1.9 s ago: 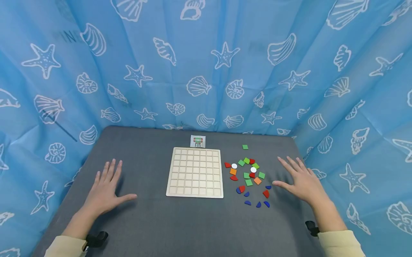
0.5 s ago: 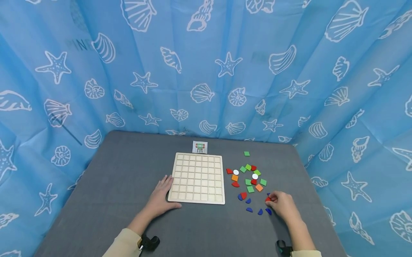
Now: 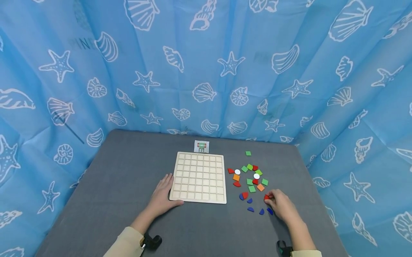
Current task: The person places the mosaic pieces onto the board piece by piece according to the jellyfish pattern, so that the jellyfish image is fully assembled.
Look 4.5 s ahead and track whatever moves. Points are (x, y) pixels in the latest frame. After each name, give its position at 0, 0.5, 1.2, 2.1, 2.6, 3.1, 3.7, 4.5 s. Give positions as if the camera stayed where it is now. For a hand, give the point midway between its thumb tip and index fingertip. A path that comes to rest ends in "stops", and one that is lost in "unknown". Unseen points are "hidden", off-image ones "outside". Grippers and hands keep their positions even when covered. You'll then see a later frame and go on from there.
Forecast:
red quarter-circle tile: (267, 197) (260, 181) (238, 167) (218, 162) (213, 164) stops
right hand: (271, 200) (262, 182) (239, 169) (220, 164) (215, 165) (214, 164) (224, 157) (248, 151)

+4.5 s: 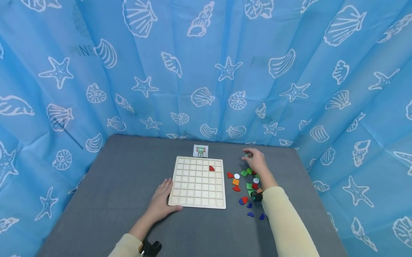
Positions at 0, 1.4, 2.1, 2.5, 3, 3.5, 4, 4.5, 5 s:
green square tile: (247, 156) (243, 157) (225, 157) (215, 158) (209, 163) (207, 167) stops
right hand: (247, 154) (247, 157) (229, 158) (219, 159) (212, 163) (210, 166) (208, 167) (215, 164) (229, 163)

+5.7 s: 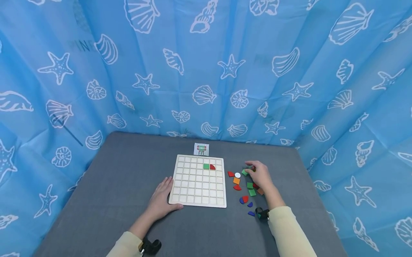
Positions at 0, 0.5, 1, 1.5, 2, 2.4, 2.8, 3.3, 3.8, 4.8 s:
lime green square tile: hidden (250, 170) (249, 167) (240, 162) (225, 160) (213, 159) (204, 161) (200, 166) stops
right hand: (249, 167) (254, 170) (254, 167) (244, 163) (230, 161) (217, 160) (208, 161) (203, 167) (206, 164) (231, 170)

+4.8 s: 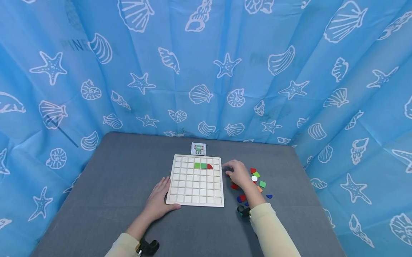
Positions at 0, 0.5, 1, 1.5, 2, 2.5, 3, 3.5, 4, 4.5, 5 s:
green square tile: (247, 184) (247, 184) (247, 184) (247, 184) (247, 184) (247, 184) (247, 184) (247, 183) (244, 179) (221, 166) (199, 163)
right hand: (228, 169) (230, 172) (232, 172) (232, 172) (232, 173) (232, 171) (243, 175) (249, 184) (246, 180) (223, 167) (201, 163)

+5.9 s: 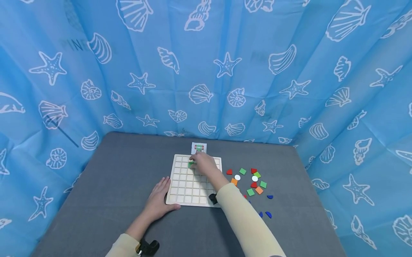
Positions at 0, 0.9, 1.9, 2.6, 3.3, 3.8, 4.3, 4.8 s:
red quarter-circle tile: (229, 172) hidden (229, 172) (225, 167) (202, 159) (188, 162) (185, 165) (184, 165)
right hand: (194, 164) (216, 165) (233, 173) (227, 168) (205, 160) (192, 162) (188, 165) (187, 164)

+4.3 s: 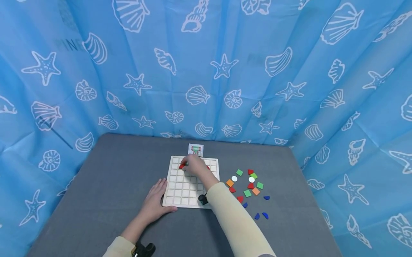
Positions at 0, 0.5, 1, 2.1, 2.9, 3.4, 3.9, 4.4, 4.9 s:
orange square tile: (230, 183) (230, 183) (230, 183) hidden (230, 181) (223, 172) (210, 172) stops
right hand: (185, 167) (184, 166) (196, 167) (231, 179) (233, 183) (225, 173) (212, 173) (210, 175) (218, 173)

